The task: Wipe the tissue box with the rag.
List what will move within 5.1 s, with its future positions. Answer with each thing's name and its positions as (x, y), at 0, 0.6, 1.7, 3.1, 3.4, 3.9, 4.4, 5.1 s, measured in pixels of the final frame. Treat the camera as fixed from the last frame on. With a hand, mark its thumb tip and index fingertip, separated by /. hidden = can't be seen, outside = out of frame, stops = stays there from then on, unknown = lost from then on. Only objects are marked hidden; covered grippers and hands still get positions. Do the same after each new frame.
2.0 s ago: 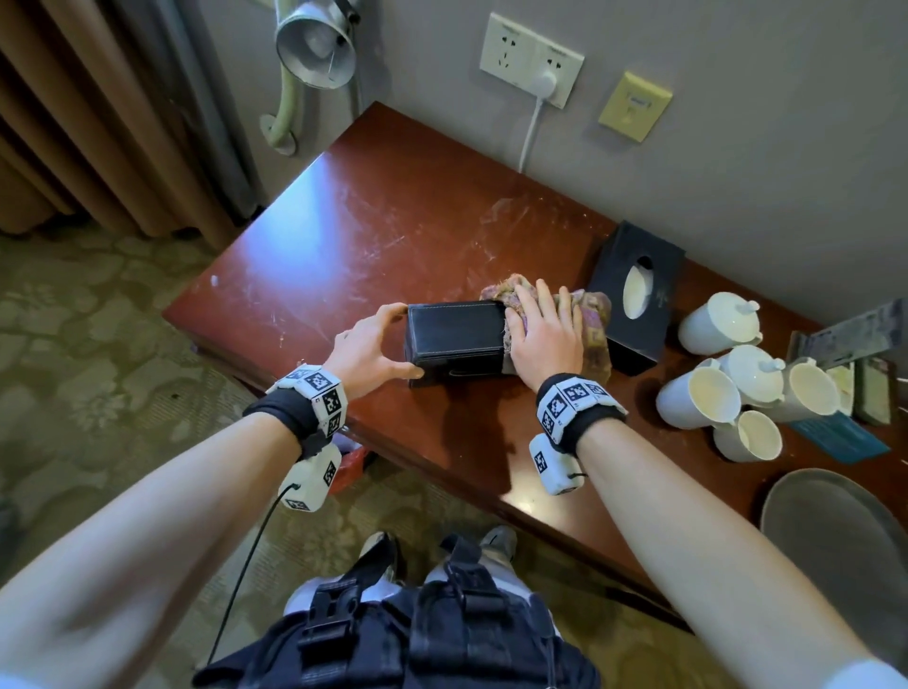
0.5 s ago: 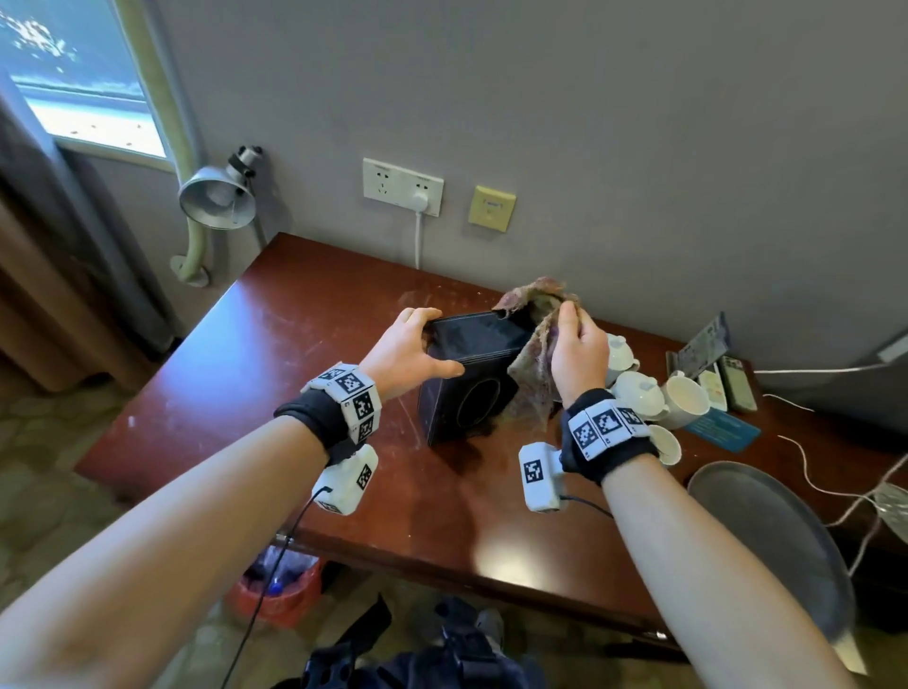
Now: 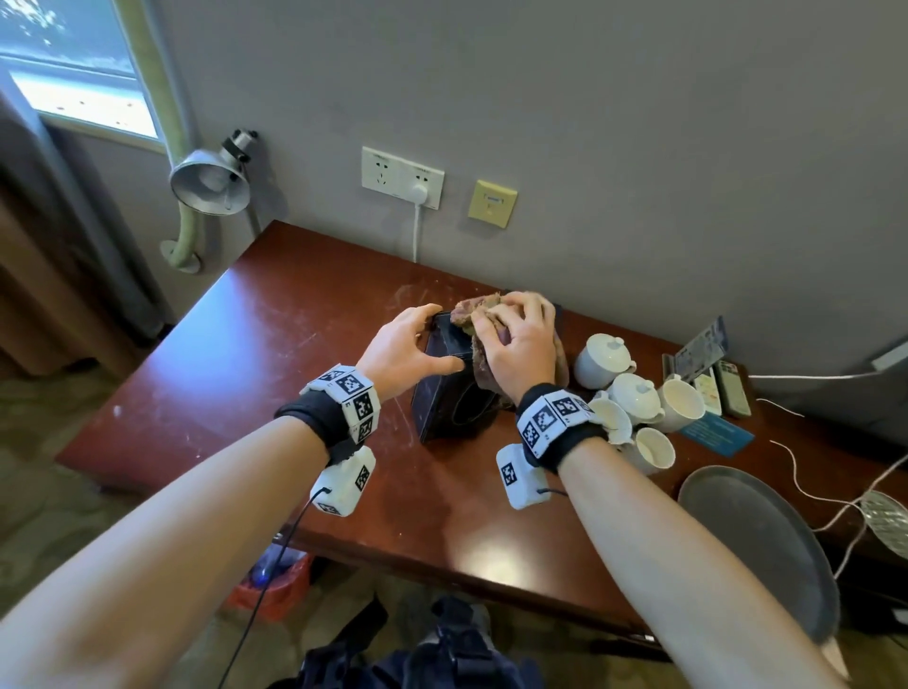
empty black leather tissue box: (457, 381) (453, 379) (416, 365) (377, 437) (392, 445) (398, 444) (390, 445) (391, 443)
brown and purple rag: (490, 330) (482, 330) (491, 380) (451, 408) (459, 409) (468, 423) (444, 410) (436, 406)
left hand: (464, 363)/(438, 304) (462, 364)/(439, 309) (378, 350)/(346, 332) (346, 479)/(327, 394) (346, 495)/(335, 406) (346, 495)/(328, 406) (344, 493)/(308, 405) (346, 493)/(314, 405)
right hand: (477, 316)/(480, 314) (472, 317)/(466, 300) (510, 327)/(498, 327) (411, 429)/(409, 406) (444, 432)/(446, 409) (476, 438)/(481, 415) (436, 407)/(453, 378) (427, 423)/(434, 387)

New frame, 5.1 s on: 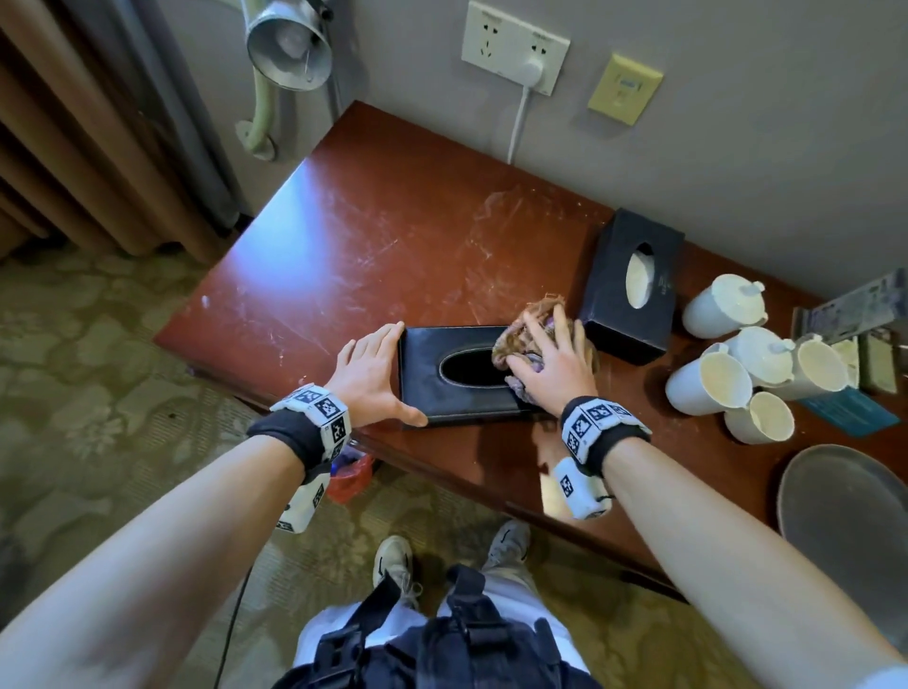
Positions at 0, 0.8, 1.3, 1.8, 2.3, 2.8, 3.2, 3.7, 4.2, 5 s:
empty black leather tissue box: (477, 372) (496, 377) (479, 374) (499, 371) (490, 375) (468, 332) (485, 339) (522, 299) (548, 260) (566, 252)
brown and purple rag: (528, 338) (480, 346) (527, 338) (456, 369) (550, 373) (581, 394) (541, 350) (604, 323) (620, 292) (630, 284)
left hand: (428, 417)/(398, 320) (429, 416)/(397, 322) (429, 416)/(399, 324) (419, 428)/(402, 323) (441, 429)/(448, 329) (450, 402)/(418, 312) (474, 425)/(451, 336) (535, 370)/(495, 296) (570, 319)/(531, 252) (586, 297)/(571, 237)
right hand: (516, 355)/(527, 316) (425, 354)/(417, 337) (520, 347)/(519, 338) (423, 401)/(414, 391) (544, 400)/(547, 369) (585, 388)/(582, 368) (549, 355)/(547, 333) (610, 327)/(612, 305) (626, 300)/(632, 270) (642, 291)/(634, 280)

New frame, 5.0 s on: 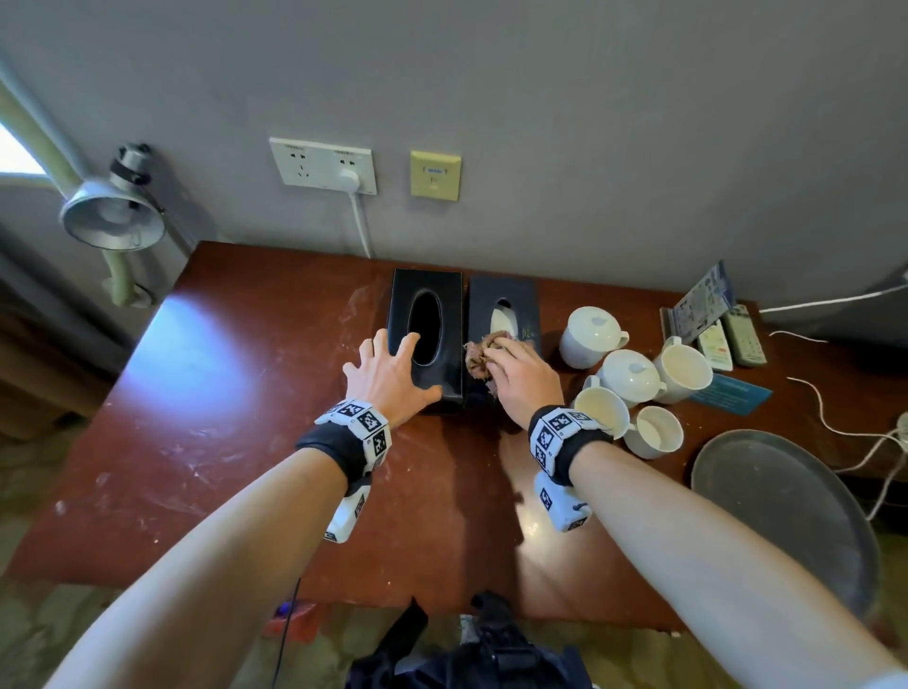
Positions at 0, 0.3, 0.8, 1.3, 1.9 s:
brown and purple rag: (482, 357) (510, 352) (653, 418) (829, 509) (810, 522)
left hand: (441, 385)/(413, 330) (458, 384)/(439, 321) (592, 431)/(577, 368) (762, 519)/(745, 451) (757, 538)/(732, 483)
right hand: (493, 362)/(486, 350) (525, 362)/(518, 343) (674, 419)/(663, 398) (863, 507)/(838, 490) (837, 508)/(818, 511)

